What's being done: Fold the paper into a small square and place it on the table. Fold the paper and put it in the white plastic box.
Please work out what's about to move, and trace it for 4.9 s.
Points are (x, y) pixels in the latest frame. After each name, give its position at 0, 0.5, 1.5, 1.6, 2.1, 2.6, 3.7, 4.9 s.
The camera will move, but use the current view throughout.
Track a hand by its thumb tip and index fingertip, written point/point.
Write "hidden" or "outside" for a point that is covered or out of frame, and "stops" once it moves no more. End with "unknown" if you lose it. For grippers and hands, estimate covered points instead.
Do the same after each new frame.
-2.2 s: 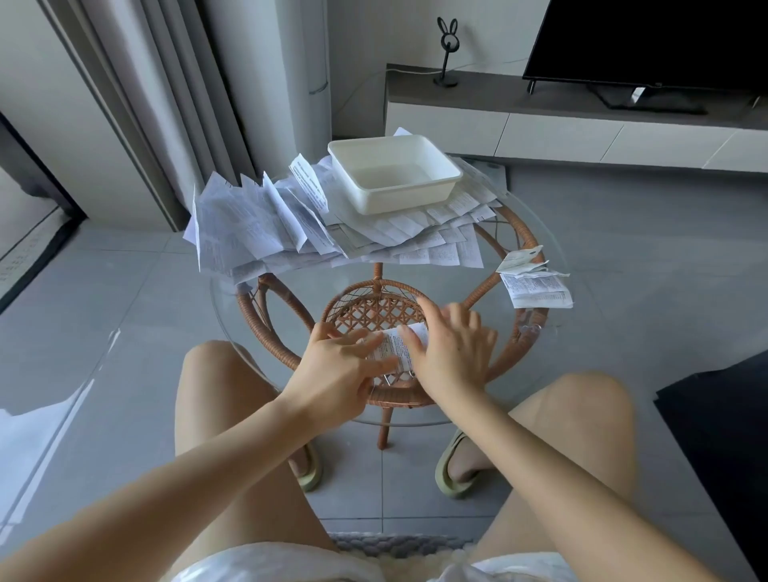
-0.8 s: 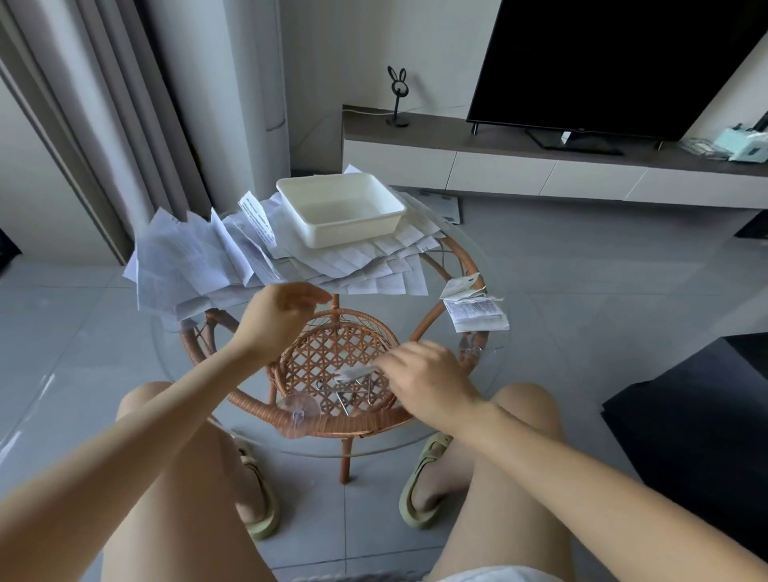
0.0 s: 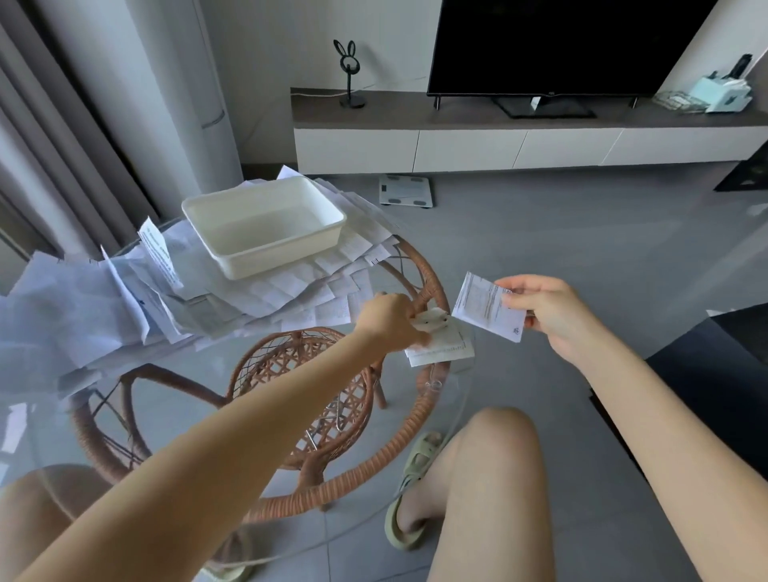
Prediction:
small folded white leaflet: (490, 306) (494, 309) (461, 352) (461, 346) (461, 346) hidden hidden hidden
small stack of folded papers: (438, 338) (448, 343) (437, 345) (439, 342) (445, 336) (405, 292) hidden hidden
white plastic box: (264, 226) (264, 226) (264, 226) (264, 226) (264, 226) (269, 225) (414, 273) (426, 269)
white leaflet with bold black title: hidden hidden hidden hidden hidden hidden (239, 257) (211, 244)
left hand: (427, 336)/(408, 318) (441, 342)/(421, 324) (390, 380)/(406, 363) (393, 384)/(405, 368) (441, 348)/(429, 325) (403, 308)/(389, 300) (349, 323)/(352, 342) (100, 249)/(111, 217)
right hand: (503, 301)/(493, 289) (507, 307)/(502, 293) (451, 312)/(445, 311) (452, 311)/(448, 305) (440, 294)/(437, 295) (350, 206)/(356, 218) (476, 303)/(477, 323) (257, 245)/(263, 256)

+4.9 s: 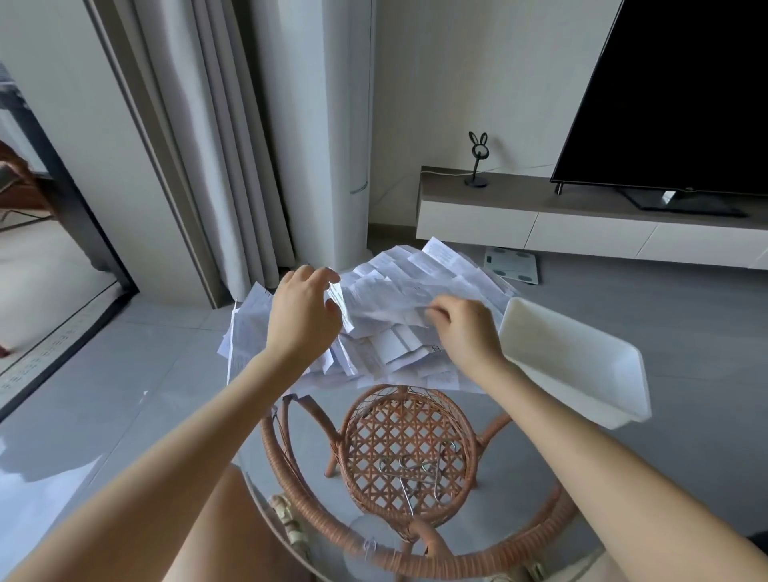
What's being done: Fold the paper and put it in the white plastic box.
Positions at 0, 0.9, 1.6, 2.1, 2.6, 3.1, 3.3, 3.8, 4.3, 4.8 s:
white leaflet with bold black title: (390, 302) (423, 377) (430, 501) (409, 494) (402, 484) (403, 481) (402, 481) (399, 483) (402, 482) (407, 483)
left hand: (322, 296)/(332, 273) (382, 376)/(377, 353) (400, 537)/(410, 536) (381, 504)/(363, 530) (385, 523)/(394, 489) (412, 549)/(430, 503) (411, 547)/(429, 502) (409, 544)/(425, 500) (407, 545)/(428, 505) (408, 548)/(432, 514)
right hand: (431, 311)/(432, 321) (481, 383)/(477, 373) (500, 547)/(451, 540) (446, 483)/(478, 513) (436, 482)/(453, 492) (443, 480)/(456, 488) (445, 480)/(455, 488) (438, 475)/(455, 487) (439, 473)/(456, 490) (437, 495)/(454, 462)

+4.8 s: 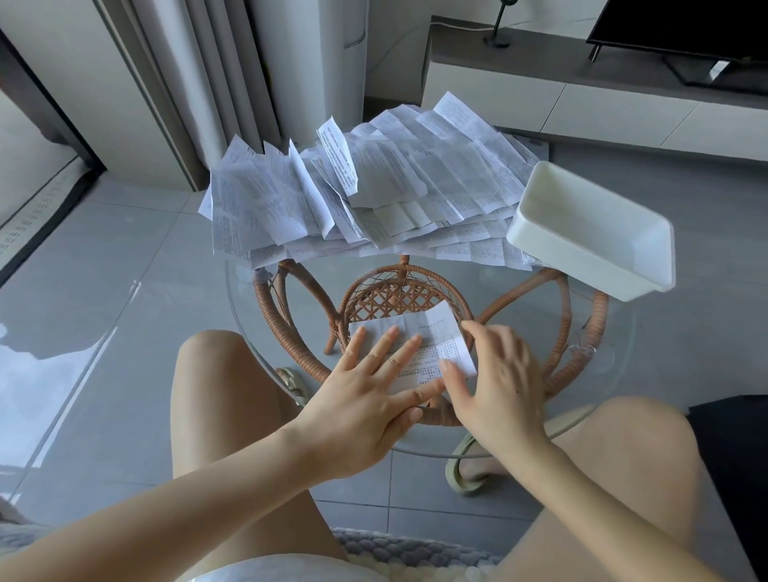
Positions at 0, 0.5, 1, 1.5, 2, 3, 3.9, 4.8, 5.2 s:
white leaflet with bold black title: (414, 348) (416, 355) (418, 360) (428, 385) (420, 400) (408, 389) (413, 387) (412, 391) (421, 391)
left hand: (417, 402)/(439, 375) (384, 412)/(412, 386) (346, 425)/(373, 399) (424, 451)/(420, 388) (405, 436)/(405, 420) (382, 396)/(363, 380) (382, 413)/(391, 392) (390, 406)/(391, 397) (381, 406)/(395, 393)
right hand: (446, 358)/(463, 330) (448, 369)/(464, 318) (469, 366)/(465, 308) (437, 445)/(446, 384) (445, 435)/(441, 434) (431, 356)/(443, 370) (430, 352)/(447, 372) (412, 398)/(432, 346) (459, 402)/(453, 343)

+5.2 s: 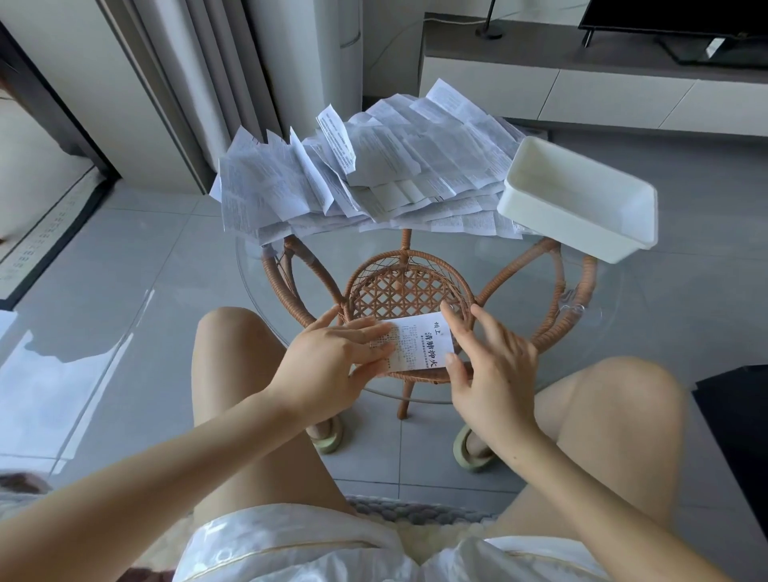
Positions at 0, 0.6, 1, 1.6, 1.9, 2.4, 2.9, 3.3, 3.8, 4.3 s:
white leaflet with bold black title: (415, 342) (403, 344) (410, 345) (429, 361) (458, 330) (513, 282) (524, 273) (535, 275) stops
creased leaflet with blue logo: (361, 150) (361, 150) (361, 150) (361, 150) (361, 150) (361, 150) (361, 150) (351, 141) (398, 115) (417, 112)
left hand: (380, 361)/(393, 351) (375, 370)/(388, 360) (380, 370)/(391, 359) (414, 348)/(406, 354) (439, 290)/(431, 308) (464, 268)/(471, 278) (414, 217)/(412, 234) (317, 138)/(324, 150) (296, 130)/(292, 118) (377, 172)/(360, 90)
right hand: (453, 356)/(445, 303) (430, 357)/(421, 328) (419, 368)/(419, 330) (444, 352)/(442, 359) (467, 296)/(461, 312) (524, 268)/(517, 279) (559, 242)/(563, 238) (346, 144)/(372, 175) (423, 97)/(427, 121) (479, 90)/(459, 101)

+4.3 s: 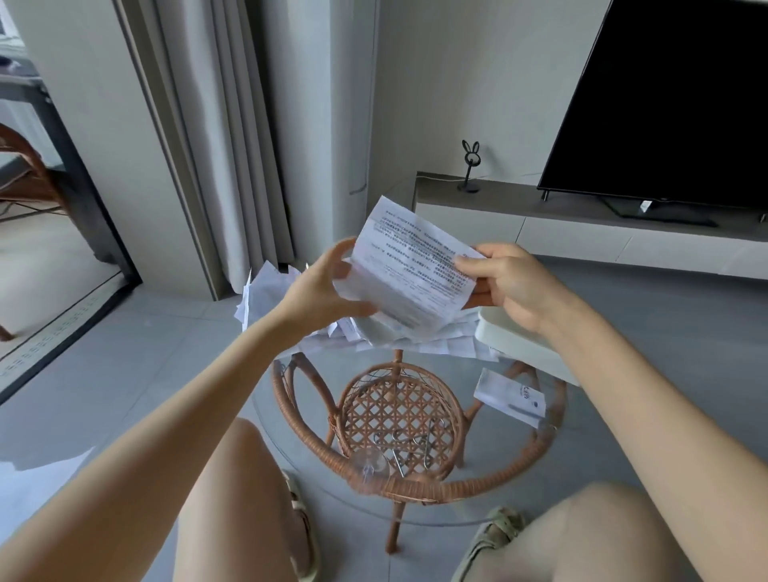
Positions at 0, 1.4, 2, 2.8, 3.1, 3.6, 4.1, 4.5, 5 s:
creased leaflet with blue logo: (408, 266) (415, 386) (414, 418) (396, 433) (399, 436) (404, 441) (396, 430) stops
left hand: (376, 310)/(367, 253) (357, 356)/(363, 364) (379, 411)/(375, 372) (390, 416)/(393, 384) (361, 457)/(377, 448) (370, 491)/(384, 433) (351, 423)/(351, 430) (346, 423)/(353, 419) (343, 415)/(350, 412)
right hand: (451, 262)/(438, 266) (473, 408)/(461, 407) (465, 464)/(447, 432) (399, 458)/(407, 455) (396, 449)/(403, 443) (425, 432)/(442, 443) (419, 419)/(422, 419) stops

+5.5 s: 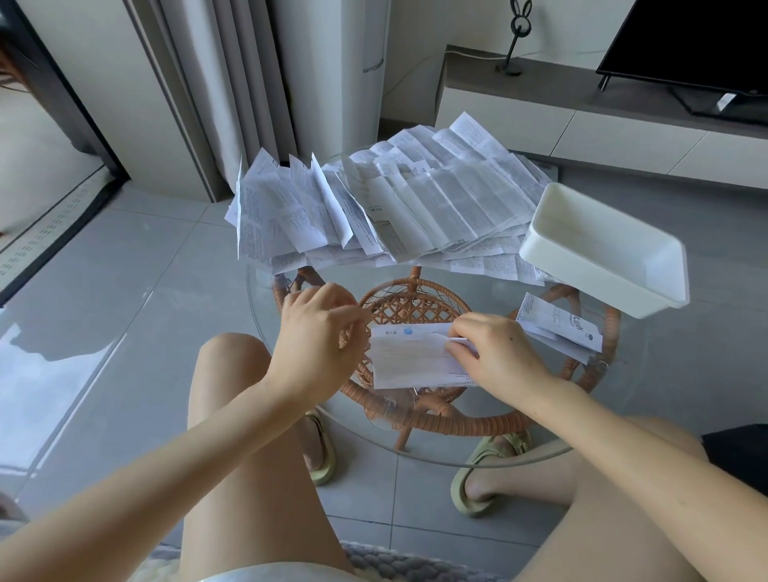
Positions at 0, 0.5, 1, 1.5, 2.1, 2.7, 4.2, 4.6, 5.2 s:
creased leaflet with blue logo: (418, 355) (435, 355) (439, 356) (439, 356) (438, 355) (437, 345) (448, 355) (445, 356) (435, 338)
left hand: (360, 318)/(371, 323) (425, 368)/(424, 370) (425, 370)/(429, 345) (426, 368)/(429, 342) (425, 368)/(425, 341) (424, 369)/(423, 342) stops
right hand: (452, 343)/(459, 349) (462, 334)/(466, 340) (454, 321)/(460, 329) (453, 321)/(460, 328) (451, 320)/(458, 328) (444, 355)/(460, 320) (462, 329)/(480, 304) (477, 326)/(481, 303) (448, 343)/(452, 321)

